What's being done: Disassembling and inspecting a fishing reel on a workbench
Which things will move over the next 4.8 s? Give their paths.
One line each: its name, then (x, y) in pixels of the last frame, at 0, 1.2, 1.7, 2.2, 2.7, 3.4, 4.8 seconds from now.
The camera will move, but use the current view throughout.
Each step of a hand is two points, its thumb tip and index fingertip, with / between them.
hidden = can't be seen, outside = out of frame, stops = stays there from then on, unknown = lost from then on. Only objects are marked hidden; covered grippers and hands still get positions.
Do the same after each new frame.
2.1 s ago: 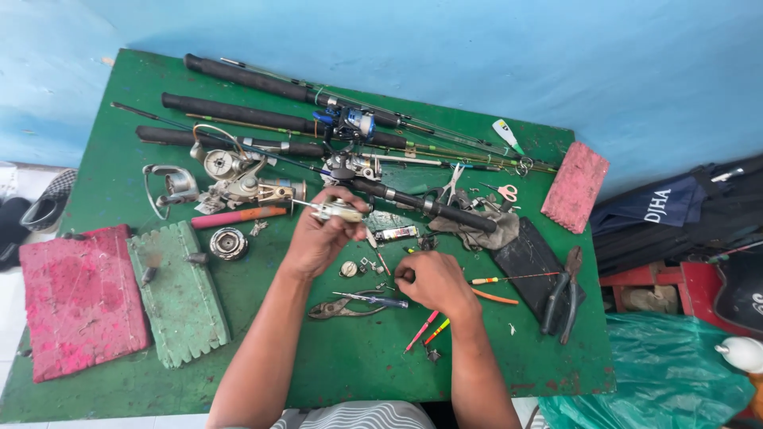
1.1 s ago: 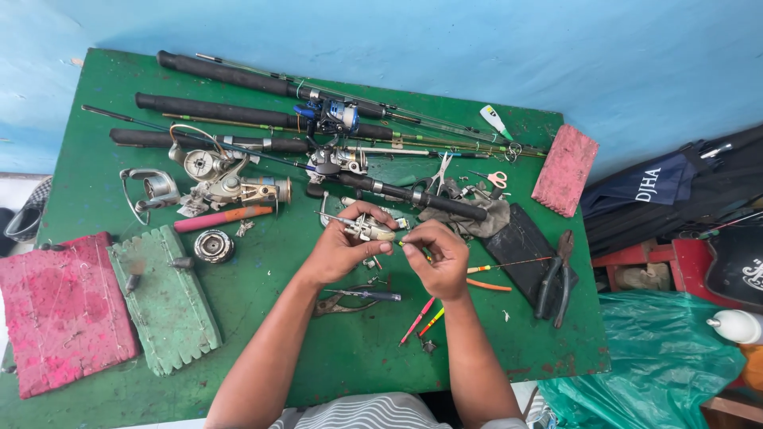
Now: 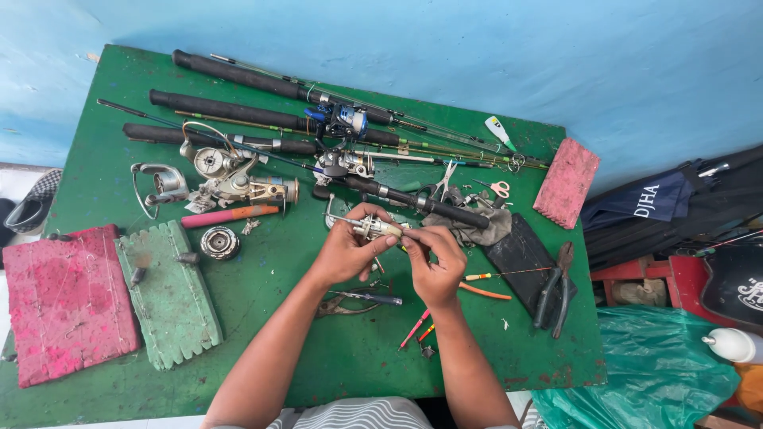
silver fishing reel body: (378, 228) (386, 237) (331, 223) (336, 229) (337, 232) (349, 242) (361, 251)
small dark-handled screwdriver: (371, 298) (371, 298) (362, 299) (355, 298) (401, 285) (409, 247) (411, 259)
left hand: (392, 240)/(387, 218) (401, 251)/(403, 216) (361, 227)/(356, 212) (363, 232)/(359, 218) (361, 238)/(362, 214) (379, 252)/(378, 239) (383, 256)/(383, 244)
right hand: (404, 231)/(404, 230) (411, 239)/(431, 232) (371, 302)/(372, 287) (371, 310)/(365, 297) (430, 296)/(410, 281) (432, 252)/(420, 245) (420, 271)/(408, 264)

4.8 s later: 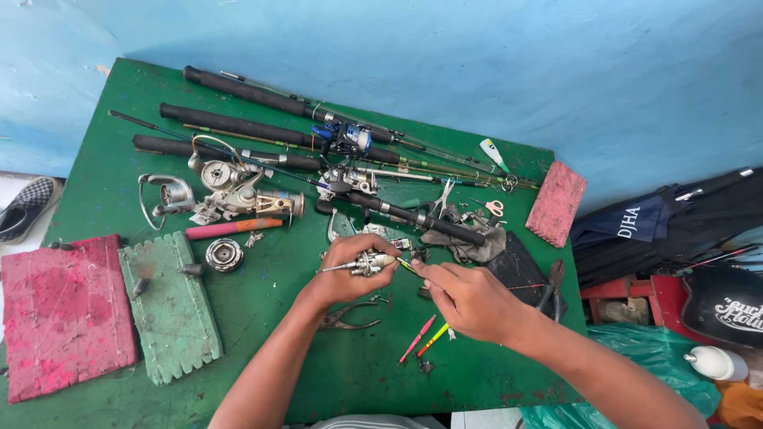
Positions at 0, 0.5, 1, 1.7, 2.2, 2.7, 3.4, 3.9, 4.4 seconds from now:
silver fishing reel body: (372, 262) (372, 265) (372, 263) (367, 262) (367, 264) (371, 267) (351, 259) (361, 263) (369, 260)
small dark-handled screwdriver: (421, 271) (430, 272) (411, 261) hidden hidden (409, 266) hidden hidden (404, 261)
left hand: (393, 267)/(393, 256) (393, 270)/(389, 260) (394, 267)/(390, 258) (395, 272)/(388, 259) (396, 273)/(390, 259) (396, 273)/(392, 262) (381, 271)/(376, 259) (390, 276)/(385, 263) (390, 264)/(382, 255)
right hand: (429, 282)/(417, 275) (434, 274)/(416, 262) (430, 265)/(411, 249) (429, 274)/(407, 259) (430, 273)/(407, 261) (434, 278)/(411, 266) (429, 264)/(405, 255) (422, 268)/(403, 260) (412, 265)/(404, 269)

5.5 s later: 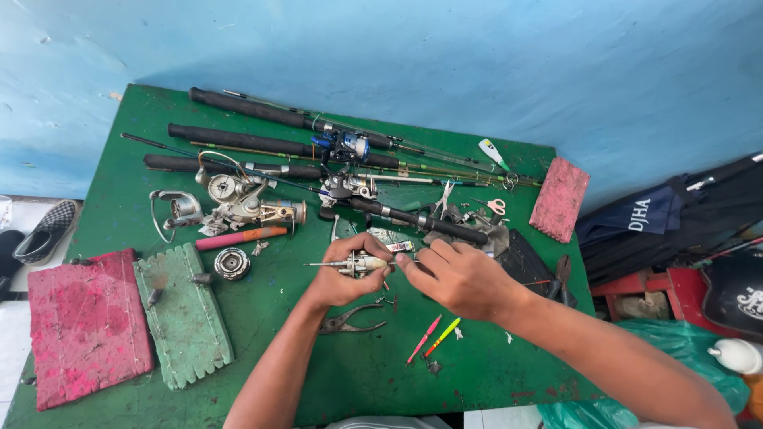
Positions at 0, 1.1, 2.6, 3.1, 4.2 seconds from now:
small dark-handled screwdriver: hidden (397, 276) (421, 275) (412, 279) (404, 259)
left hand: (389, 272)/(383, 261) (386, 286)/(384, 274) (392, 294)/(389, 280) (391, 293)/(391, 279) (386, 277)/(381, 266)
right hand: (412, 268)/(407, 264) (424, 270)/(400, 268) (433, 274)/(411, 274) (420, 280)/(416, 282) (414, 269)/(401, 262)

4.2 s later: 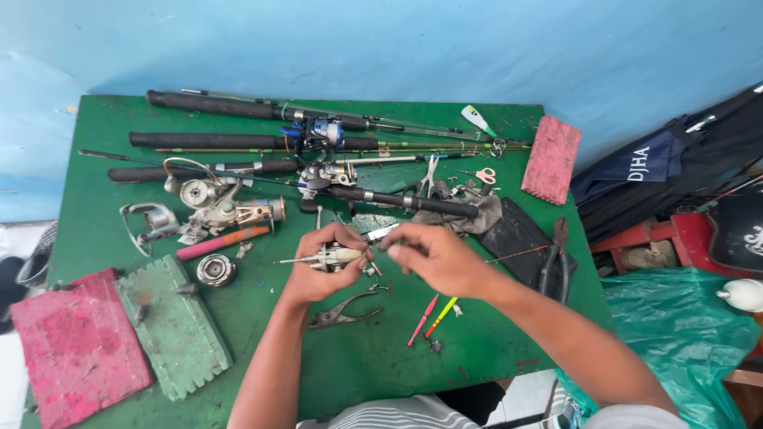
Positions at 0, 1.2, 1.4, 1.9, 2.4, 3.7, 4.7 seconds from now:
silver fishing reel body: (336, 255) (331, 258) (334, 260) (321, 259) (328, 264) (309, 258) (338, 216)
small dark-handled screwdriver: (384, 243) hidden hidden (357, 246) (362, 260) (381, 236) (373, 264)
left hand: (367, 264)/(360, 253) (358, 259)/(350, 248) (360, 260)/(352, 249) (352, 265)/(346, 253) (356, 279)/(353, 263) (342, 267)/(336, 254) (349, 226)/(338, 187)
right hand: (395, 252)/(382, 247) (385, 263)/(372, 260) (380, 261)/(375, 264) (381, 251)/(366, 250) (372, 259)/(370, 259) (384, 238)/(378, 220) (382, 245)/(380, 232)

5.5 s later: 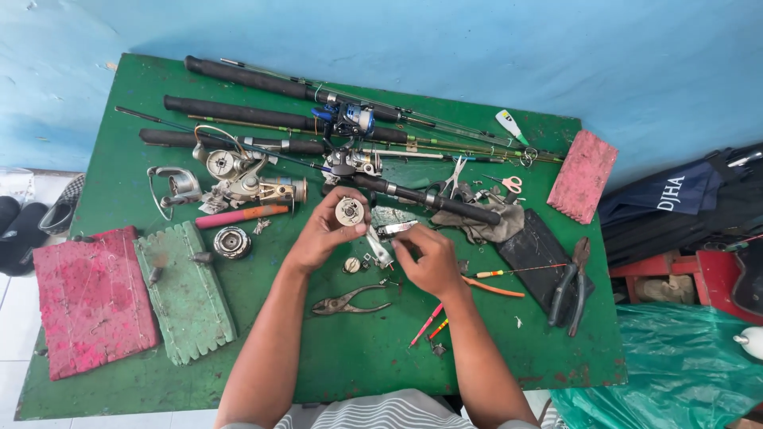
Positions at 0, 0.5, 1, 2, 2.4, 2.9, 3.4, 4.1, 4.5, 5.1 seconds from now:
silver fishing reel body: (352, 214) (340, 211) (356, 222) (388, 246) (384, 240) (386, 243) (384, 243) (385, 251) (357, 222) (354, 222)
left hand: (365, 228)/(361, 197) (346, 226)/(357, 189) (364, 243)/(365, 205) (396, 269)/(404, 240) (394, 261)/(398, 226) (395, 264)/(399, 231) (395, 265)/(397, 233) (391, 277)/(397, 240) (372, 240)/(367, 201) (368, 234)/(364, 211)
right hand: (395, 241)/(394, 239) (390, 282)/(387, 271) (395, 255)/(392, 247) (417, 236)/(427, 220) (408, 239)/(413, 227) (406, 241)/(414, 226) (399, 248)/(409, 233) (394, 260)/(403, 239) (414, 239)/(410, 231) (404, 290)/(402, 288)

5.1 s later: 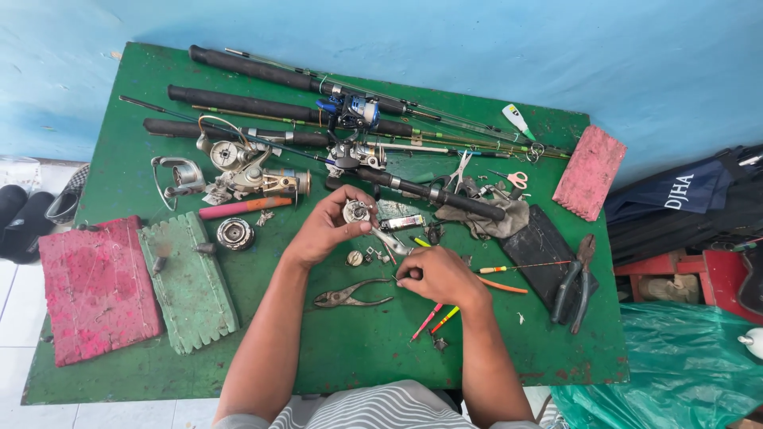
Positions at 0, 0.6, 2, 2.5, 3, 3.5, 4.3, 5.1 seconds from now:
silver fishing reel body: (356, 214) (383, 249) (380, 250) (381, 252) (384, 252) stops
left hand: (371, 227)/(367, 204) (395, 273)/(398, 255) (393, 273)/(396, 254) (393, 274)/(401, 256) (389, 273)/(400, 255) (392, 273)/(406, 257) (392, 272)/(406, 257) (393, 266)/(403, 251)
right hand: (407, 284)/(405, 281) (411, 257)/(411, 252) (408, 246)/(407, 244) (405, 254)/(409, 248) (402, 266)/(407, 244) (414, 260)/(411, 254) (412, 261)/(411, 254) (412, 257)/(414, 247)

